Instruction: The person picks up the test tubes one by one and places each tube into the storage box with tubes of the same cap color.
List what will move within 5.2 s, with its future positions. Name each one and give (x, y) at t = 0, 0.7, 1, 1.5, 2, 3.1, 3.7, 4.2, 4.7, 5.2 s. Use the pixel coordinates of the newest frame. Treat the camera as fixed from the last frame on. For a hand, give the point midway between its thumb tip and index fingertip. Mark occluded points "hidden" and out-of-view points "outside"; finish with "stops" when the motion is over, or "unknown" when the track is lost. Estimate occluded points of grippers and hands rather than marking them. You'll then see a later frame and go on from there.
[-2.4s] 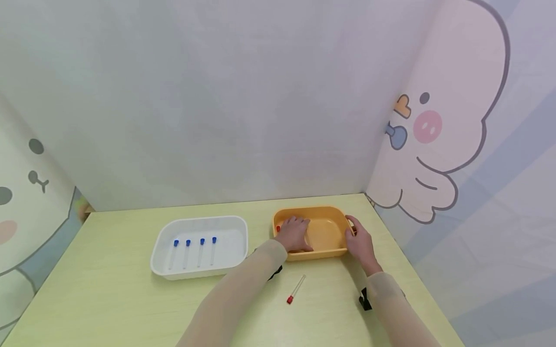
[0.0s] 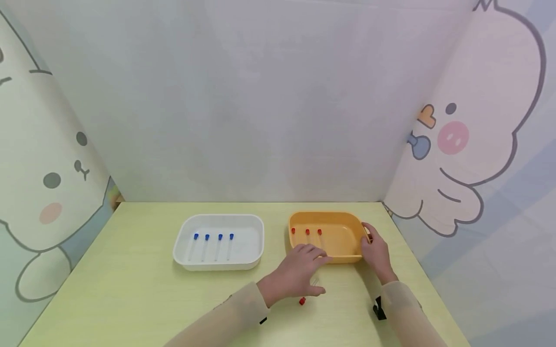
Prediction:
red-capped test tube: (308, 291) (308, 291) (310, 290) (309, 292) (303, 298) (301, 295) (310, 300) (325, 289) (332, 259) (339, 240)
left hand: (331, 279) (316, 298) (310, 301) (301, 301) (298, 295) (306, 303) (316, 308) (329, 294) (337, 262) (345, 242)

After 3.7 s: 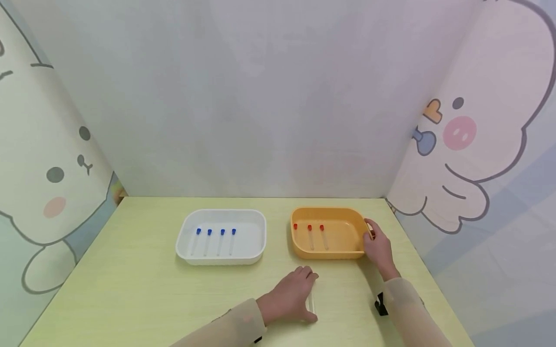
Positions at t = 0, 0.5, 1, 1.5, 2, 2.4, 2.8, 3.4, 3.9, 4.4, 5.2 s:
red-capped test tube: (311, 296) (326, 285) (333, 255) (342, 237) (343, 233) (339, 232) (339, 236) hidden hidden hidden hidden
left hand: (317, 303) (331, 290) (339, 258) (347, 239) (349, 235) (347, 234) (346, 239) stops

